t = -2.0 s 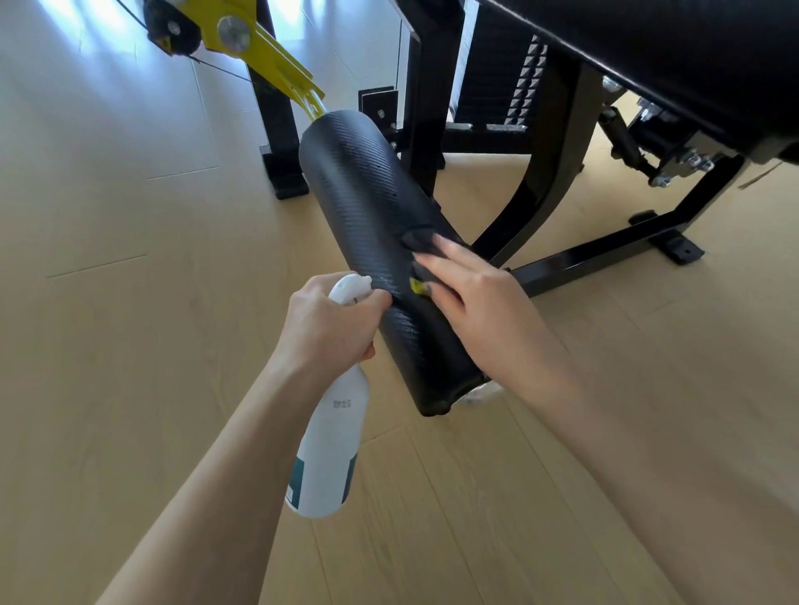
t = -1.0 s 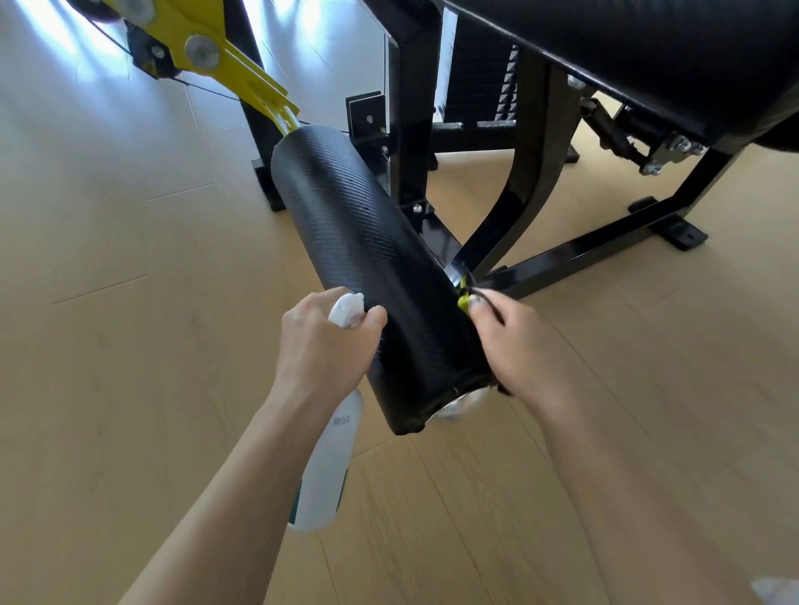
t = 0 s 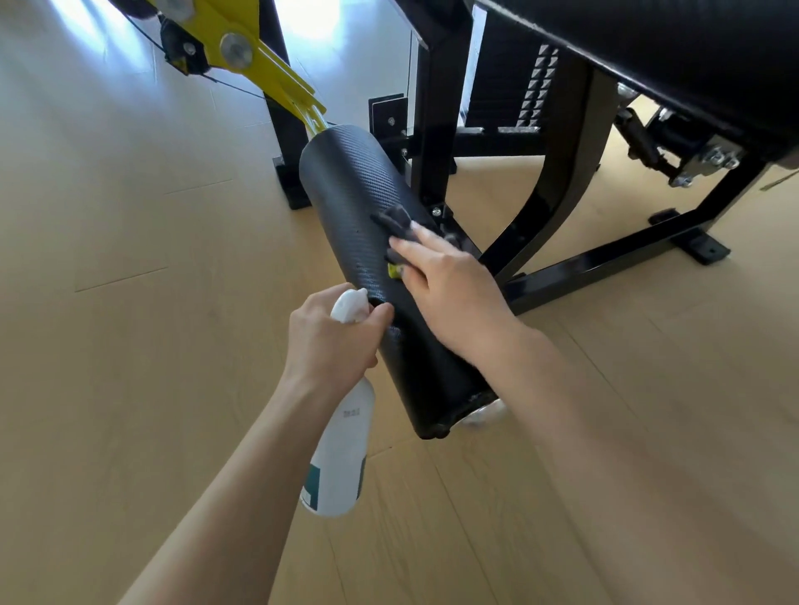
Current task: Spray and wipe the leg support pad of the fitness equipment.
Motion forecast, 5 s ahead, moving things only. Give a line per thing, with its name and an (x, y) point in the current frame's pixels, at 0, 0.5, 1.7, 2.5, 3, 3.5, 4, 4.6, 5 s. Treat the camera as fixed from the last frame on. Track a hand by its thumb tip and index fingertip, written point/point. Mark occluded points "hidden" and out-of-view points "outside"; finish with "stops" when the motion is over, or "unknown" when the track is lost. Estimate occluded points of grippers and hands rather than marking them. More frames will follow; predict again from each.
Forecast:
white spray bottle: (342, 424) (341, 429) (343, 415) (323, 336) (318, 337) (306, 313) (281, 314) (279, 308) (298, 313)
grey and yellow rag: (398, 241) (366, 237) (416, 263) (393, 213) (443, 247) (376, 151) (335, 182) (347, 207) (325, 183)
left hand: (388, 297)/(377, 311) (387, 310)/(376, 328) (383, 297)/(364, 318) (371, 225)/(351, 240) (371, 238)/(353, 252) (350, 224)/(331, 243) (322, 229)/(312, 233) (321, 232)/(309, 218) (332, 233)/(327, 237)
right hand: (403, 265)/(391, 240) (371, 251)/(359, 236) (419, 283)/(410, 253) (398, 225)/(389, 204) (442, 255)/(434, 229) (375, 151)/(377, 145) (348, 205)/(330, 182) (353, 235)/(335, 218) (346, 204)/(322, 194)

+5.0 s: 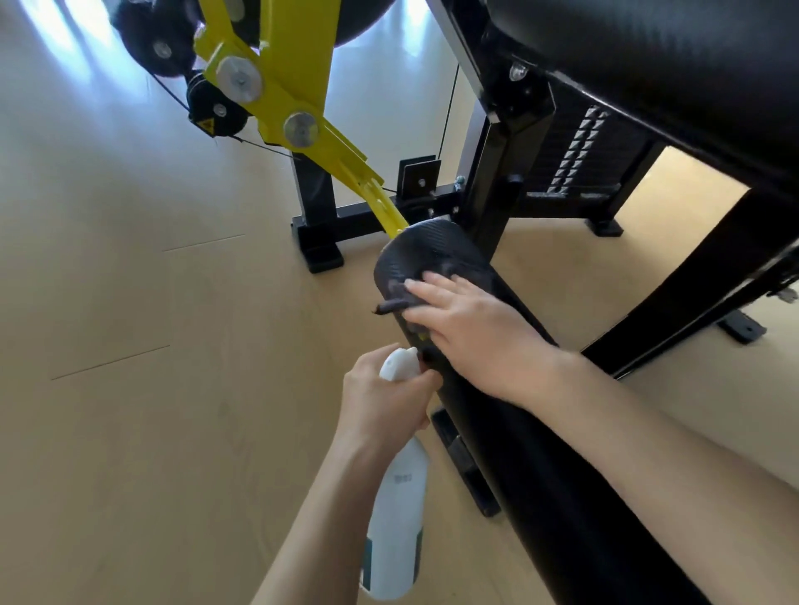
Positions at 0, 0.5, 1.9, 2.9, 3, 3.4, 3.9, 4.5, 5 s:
white spray bottle: (398, 493) (399, 473) (409, 465) (399, 481) (394, 482) (398, 473) (370, 469) (393, 476) (403, 470)
grey and yellow rag: (409, 299) (392, 228) (462, 236) (535, 327) (559, 379) (479, 281) (533, 258) (492, 353) (459, 330)
left hand: (431, 375)/(426, 379) (429, 358)/(419, 377) (433, 354)/(413, 375) (428, 365)/(424, 381) (424, 364)/(421, 383) (435, 343)/(415, 372) (403, 346)/(388, 376) (433, 343)/(421, 373) (435, 343)/(415, 358)
right hand: (437, 328)/(405, 312) (399, 239)/(381, 223) (463, 234)/(452, 223) (541, 347)/(531, 313) (554, 428)/(551, 373) (488, 284)/(480, 274) (534, 275)/(526, 241) (505, 403)/(491, 357) (477, 380)/(455, 334)

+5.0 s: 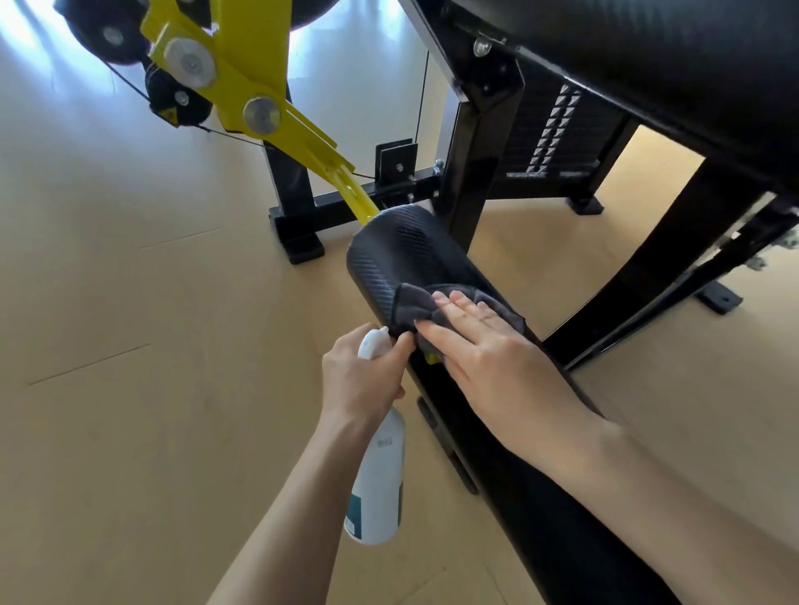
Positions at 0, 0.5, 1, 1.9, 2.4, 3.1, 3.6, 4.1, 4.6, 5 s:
white spray bottle: (378, 453) (385, 443) (390, 444) (379, 444) (386, 468) (387, 485) (429, 496) (419, 498) (430, 498) (437, 497)
grey and yellow rag: (431, 313) (364, 243) (403, 199) (426, 229) (499, 312) (482, 386) (639, 496) (686, 545) (581, 401) (534, 455)
left hand: (407, 327)/(385, 343) (405, 334)/(393, 340) (403, 339)/(401, 360) (395, 333)/(384, 335) (408, 355)/(405, 370) (426, 370)/(421, 378) (463, 370)/(444, 388) (472, 368)/(441, 343) (475, 368)/(471, 361) (485, 378)/(467, 385)
right hand: (451, 361)/(427, 317) (373, 264)/(345, 248) (410, 210)/(391, 195) (431, 240)/(422, 216) (505, 331)/(492, 303) (501, 436)/(481, 389) (648, 557)/(623, 489) (679, 492)/(649, 502) (578, 442)/(563, 406) (522, 517)/(491, 477)

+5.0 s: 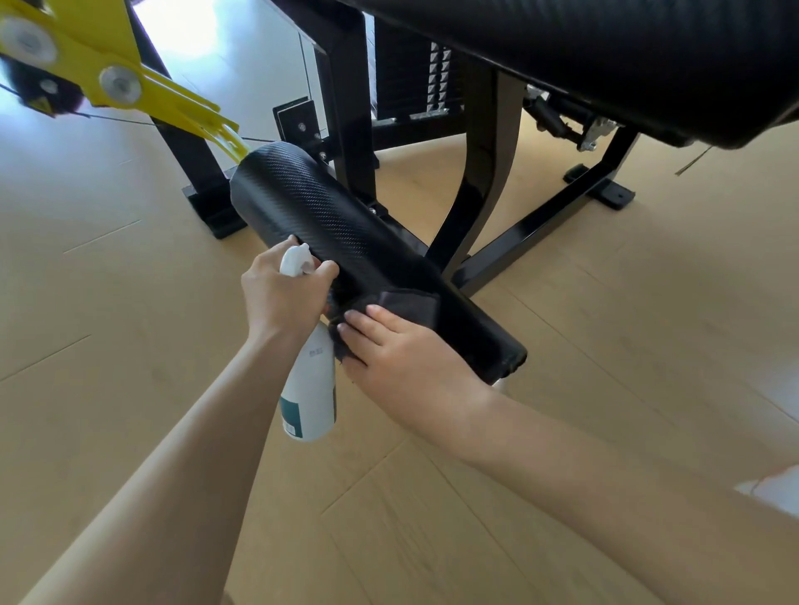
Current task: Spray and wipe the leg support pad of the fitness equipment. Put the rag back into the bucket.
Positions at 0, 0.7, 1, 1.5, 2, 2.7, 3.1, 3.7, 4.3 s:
white spray bottle: (310, 362) (309, 359) (311, 358) (318, 365) (310, 358) (323, 368) (405, 396) (647, 442) (755, 517)
grey and yellow rag: (385, 317) (377, 333) (412, 354) (435, 311) (405, 351) (423, 389) (581, 322) outside outside
left hand: (331, 262)/(321, 272) (335, 255)/(324, 256) (340, 254)/(331, 260) (357, 256)/(341, 242) (342, 260)/(338, 249) (370, 271)/(370, 273) (519, 285)/(496, 287) outside/(749, 305) outside
right hand: (379, 363)/(355, 342) (386, 353)/(361, 346) (448, 388)/(406, 371) (437, 356)/(428, 314) (426, 406)/(380, 373) (435, 427)/(402, 416) (586, 266)/(553, 277) outside outside

